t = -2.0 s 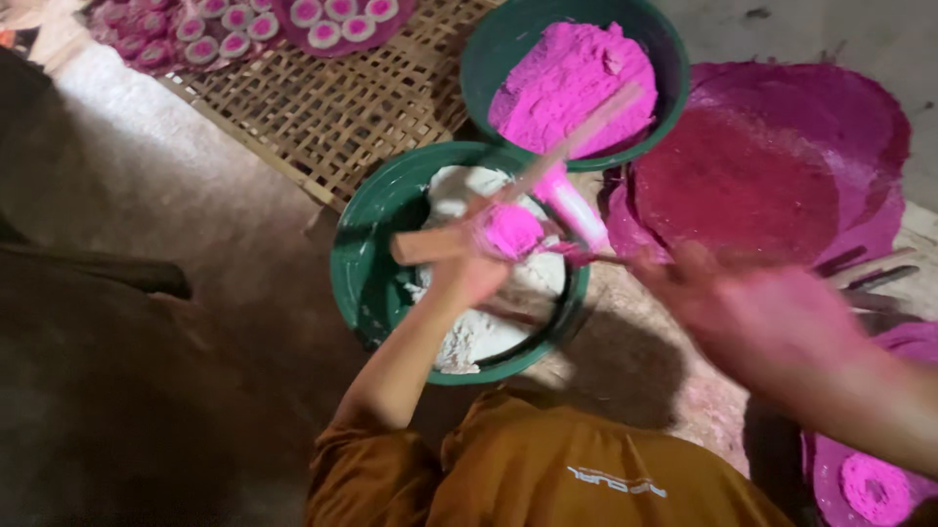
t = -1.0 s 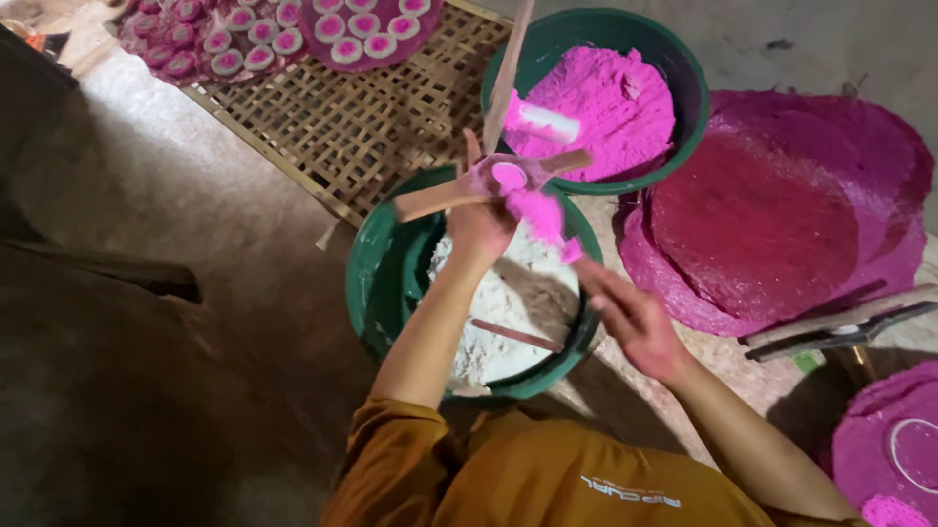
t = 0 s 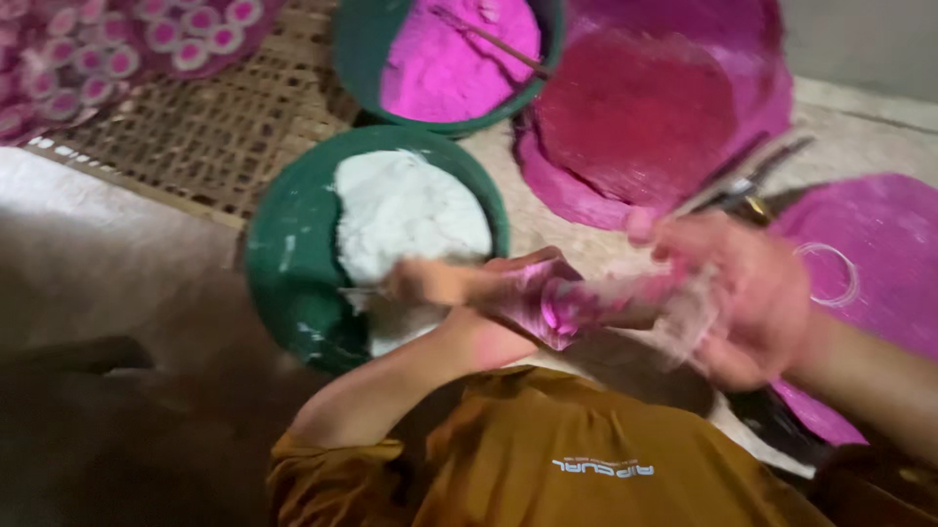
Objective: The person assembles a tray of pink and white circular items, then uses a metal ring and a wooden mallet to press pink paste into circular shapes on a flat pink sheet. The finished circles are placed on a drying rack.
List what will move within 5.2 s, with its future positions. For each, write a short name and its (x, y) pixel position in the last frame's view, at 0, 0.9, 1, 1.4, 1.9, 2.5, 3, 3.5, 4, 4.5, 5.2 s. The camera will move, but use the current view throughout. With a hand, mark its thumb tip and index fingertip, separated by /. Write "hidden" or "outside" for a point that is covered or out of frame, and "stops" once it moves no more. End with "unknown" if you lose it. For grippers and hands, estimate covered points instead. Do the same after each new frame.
wooden press handle with brass barrel: (539, 305) outside outside outside (933, 360) (838, 325) (836, 327) (808, 303) outside outside outside
wooden press handle with white plunger: (682, 305) outside outside outside outside (915, 317) (904, 322) (868, 307) outside outside outside
thin pale ring mold: (824, 275) (824, 275) (824, 275) (817, 315) (822, 331) (813, 331) (813, 331) (813, 331) (813, 330) (823, 323) (800, 298)
round tray lined with pink mesh: (872, 300) (924, 334) (914, 341) (911, 338) (911, 338) (911, 338) (911, 338) (911, 338) (911, 338) (911, 338) (901, 342)
left hand: (556, 321)/(568, 290) (776, 292)/(746, 222) (755, 303)/(718, 236) (761, 359)/(803, 337) (809, 339)/(818, 284) (765, 214)/(794, 209) (761, 223)/(786, 221) (742, 195)/(770, 205) (806, 338)/(822, 264) (801, 359)/(838, 267) (748, 313)/(756, 283)
right hand: (679, 338)/(671, 304) outside outside outside outside/(936, 452) outside/(916, 422) outside (907, 354)/(892, 403) outside outside outside

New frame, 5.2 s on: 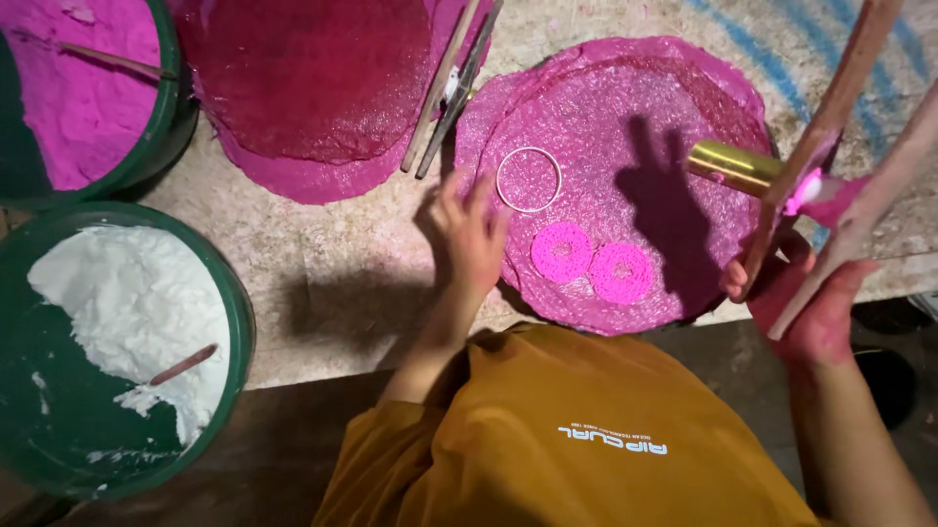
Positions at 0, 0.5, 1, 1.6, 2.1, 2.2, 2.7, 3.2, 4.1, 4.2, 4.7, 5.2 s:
wooden press handle with brass barrel: (780, 180) (715, 179) (533, 199) (536, 190) (524, 199) (538, 201) (746, 182) (720, 182) outside outside outside (14, 352)
wooden press handle with white plunger: (868, 209) (791, 186) (569, 154) (560, 155) (552, 170) (578, 170) (810, 178) (783, 182) (350, 413) (224, 320) outside outside
thin wooden spatula with pink paste: (108, 60) (108, 60) (108, 60) (108, 60) (108, 60) (108, 60) (108, 60) (108, 60) (108, 60) (108, 60) (72, 23) (64, 41)
thin pale ring mold: (529, 180) (531, 194) (517, 204) (517, 204) (517, 204) (517, 204) (526, 195) (548, 104) stops
left hand: (498, 214)/(488, 184) (531, 218)/(530, 182) (401, 100)/(444, 113) (423, 105)/(447, 121) (419, 112)/(446, 127) (437, 118)/(483, 118) (532, 234)/(518, 141) (668, 232)/(703, 134) outside/(173, 483) outside/(100, 433) outside/(0, 298) (45, 331)/(47, 322)
right hand: (884, 265)/(756, 248) (812, 238)/(707, 233) (609, 171)/(634, 233) (586, 172)/(614, 182) (589, 180)/(617, 218) (622, 184)/(641, 217) (843, 234)/(751, 256) (762, 283)/(748, 265) (373, 357)/(367, 326) (224, 239)/(182, 251) (89, 35)/(97, 7) (56, 50)/(48, 48)

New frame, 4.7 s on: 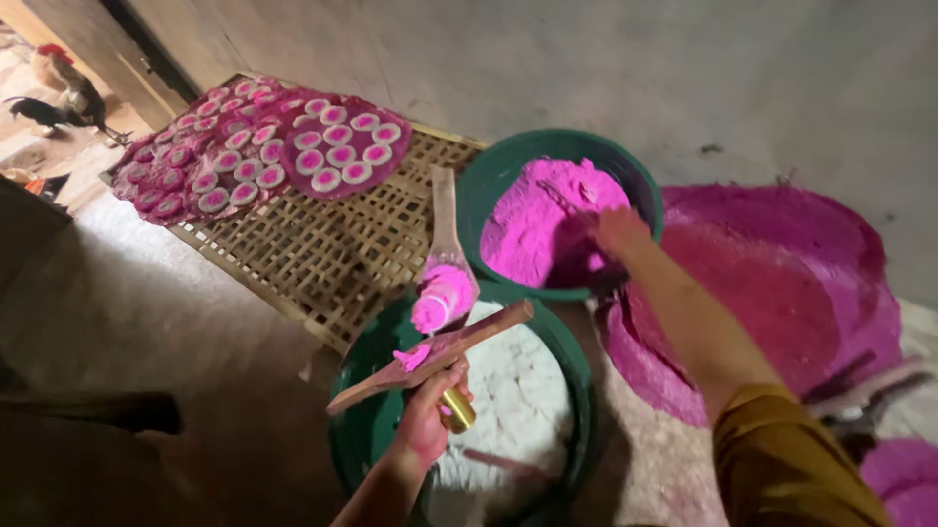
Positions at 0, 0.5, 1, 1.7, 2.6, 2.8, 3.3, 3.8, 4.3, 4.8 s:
wooden press handle with brass barrel: (429, 363) (394, 377) (392, 345) (606, 436) (613, 389) (585, 385) (459, 332) (667, 485) outside outside
wooden press handle with white plunger: (444, 278) (403, 299) (399, 275) (664, 381) (628, 304) (592, 299) (471, 261) outside outside outside
thin wooden spatula with pink paste: (579, 212) (571, 220) (548, 254) (720, 445) (669, 417) (659, 417) (630, 305) (578, 239) stops
left hand: (454, 374)/(460, 363) (422, 379)/(425, 372) (419, 354)/(415, 340) (626, 442)/(619, 413) (621, 384)/(601, 342) (616, 386)/(597, 350) (498, 339)/(488, 323) outside/(710, 498) outside outside
right hand: (589, 227)/(604, 215) (572, 228)/(562, 221) (548, 263)/(538, 257) (737, 502)/(678, 470) (717, 489)/(700, 438) (715, 481)/(686, 438) (696, 387)/(664, 361) outside outside outside

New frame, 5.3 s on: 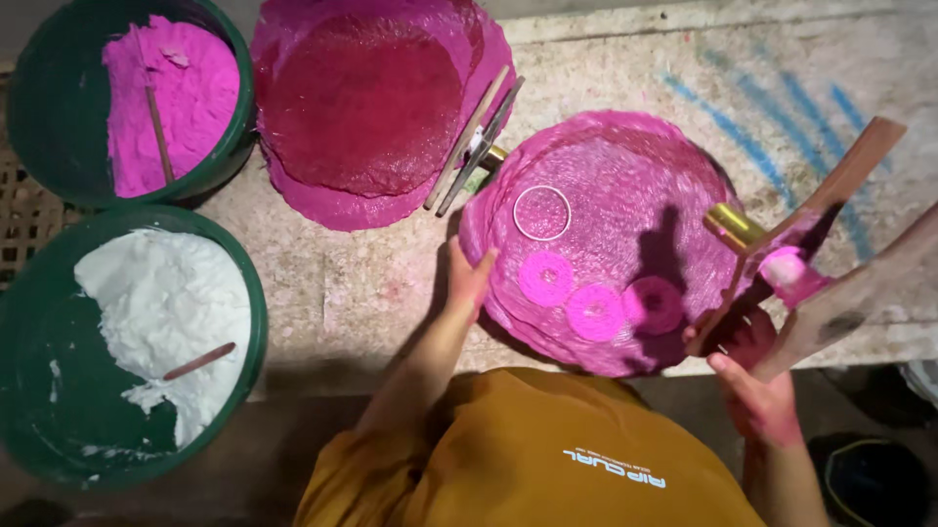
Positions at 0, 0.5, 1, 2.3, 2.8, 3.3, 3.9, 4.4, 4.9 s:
wooden press handle with brass barrel: (765, 252) (695, 228) (674, 232) (542, 228) (507, 218) (517, 204) (579, 231) (754, 246) (781, 259)
wooden press handle with white plunger: (835, 307) (758, 283) (738, 281) (600, 191) (539, 200) (554, 195) (639, 219) (827, 282) (850, 290)
thin pale ring mold: (542, 212) (522, 226) (536, 226) (507, 224) (507, 224) (507, 224) (507, 224) (532, 227) (540, 191)
left hand: (496, 245)/(468, 223) (511, 256)/(514, 250) (514, 220)/(521, 213) (467, 146)/(476, 121) (413, 143)/(439, 134) (443, 116)/(465, 121) (518, 165)/(547, 151) (526, 260)/(541, 169) (486, 186)/(487, 161)
right hand: (712, 361)/(726, 304) (660, 339)/(675, 283) (645, 342)/(661, 289) (642, 217)/(624, 276) (577, 218)/(589, 267) (581, 214)/(596, 253) (666, 239)/(658, 285) (850, 328)/(733, 302) (843, 352)/(740, 308)

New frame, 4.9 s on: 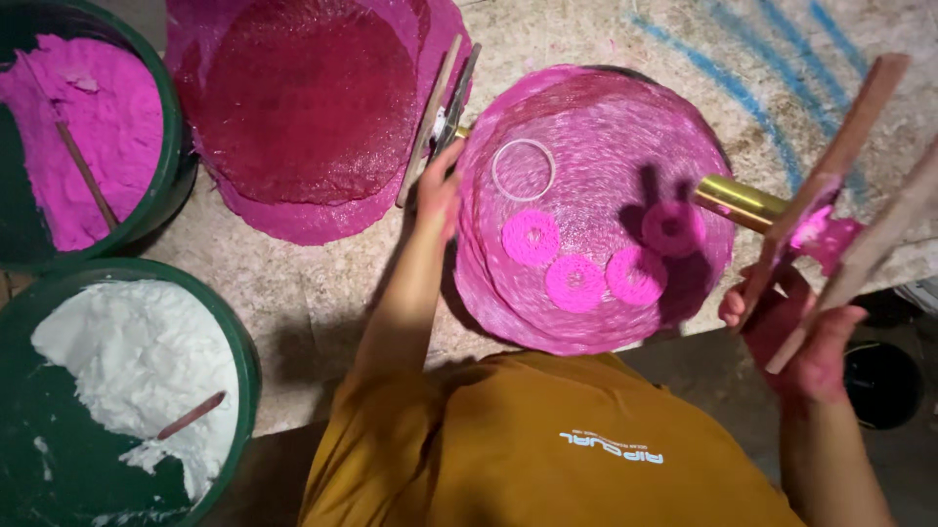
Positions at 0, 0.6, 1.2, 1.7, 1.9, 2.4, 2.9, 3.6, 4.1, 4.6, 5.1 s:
wooden press handle with brass barrel: (791, 222) (703, 208) (549, 267) (507, 233) (526, 232) (494, 217) (634, 185) (796, 225) (644, 244) outside outside
wooden press handle with white plunger: (868, 249) (781, 233) (600, 241) (536, 207) (559, 207) (529, 202) (684, 177) (863, 235) (702, 271) outside (247, 521)
thin pale ring mold: (523, 170) (526, 221) (515, 238) (515, 238) (515, 238) (515, 238) (517, 232) (595, 199) (596, 210) (596, 210) hidden
left hand: (465, 175)/(462, 146) (523, 259)/(527, 247) (434, 153)/(508, 134) (378, 151)/(425, 162) (411, 151)/(451, 165) (378, 135)/(424, 154) (518, 215)/(503, 161) (586, 234)/(595, 147) (617, 292)/(643, 219) (426, 485)/(423, 476) outside/(145, 507)
right hand: (868, 319)/(751, 275) (773, 299)/(704, 259) (647, 264)/(618, 303) (571, 221)/(598, 260) (587, 217)/(616, 253) (559, 219)/(572, 229) (714, 215)/(689, 237) (869, 298)/(761, 286) (714, 344)/(703, 317) outside/(484, 498) (257, 507)/(282, 433)

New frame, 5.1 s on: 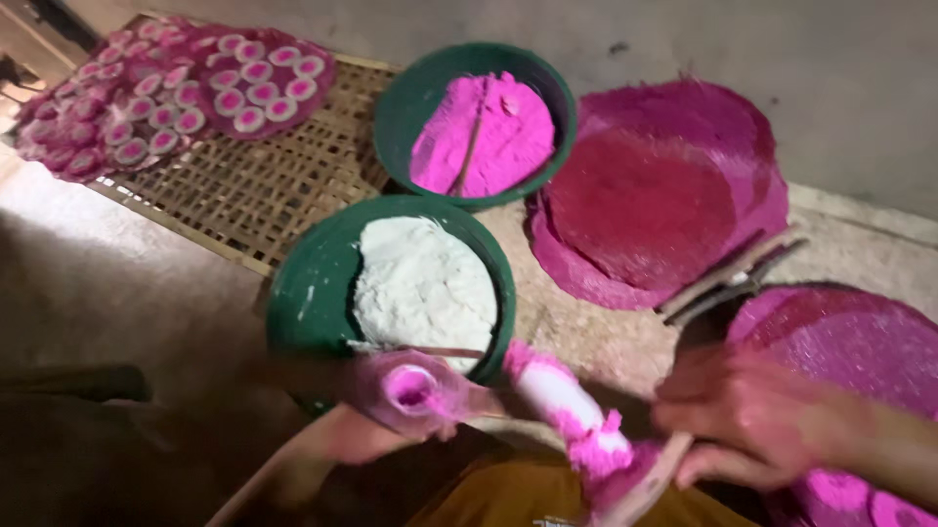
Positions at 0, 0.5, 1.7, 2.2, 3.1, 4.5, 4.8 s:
wooden press handle with brass barrel: (410, 391) (396, 287) (351, 300) (343, 250) (520, 310) (524, 322) (555, 332)
wooden press handle with white plunger: (623, 476) (412, 205) (346, 218) (329, 183) (552, 224) (564, 255) (625, 269)
thin wooden spatula with pink paste: (472, 139) (486, 141) (496, 140) (528, 164) (654, 315) (663, 332) (686, 339)
left hand: (461, 440)/(478, 398) (428, 292)/(435, 285) (386, 290)/(384, 280) (359, 238)/(347, 227) (552, 309)/(533, 275) (552, 332)/(543, 294) (579, 344)/(580, 304)
right hand: (673, 474)/(686, 435) (479, 127)/(482, 118) (483, 136)/(482, 137) (546, 163)/(533, 162) (717, 385)/(668, 316) (737, 366)/(695, 324) (636, 354)/(605, 326)

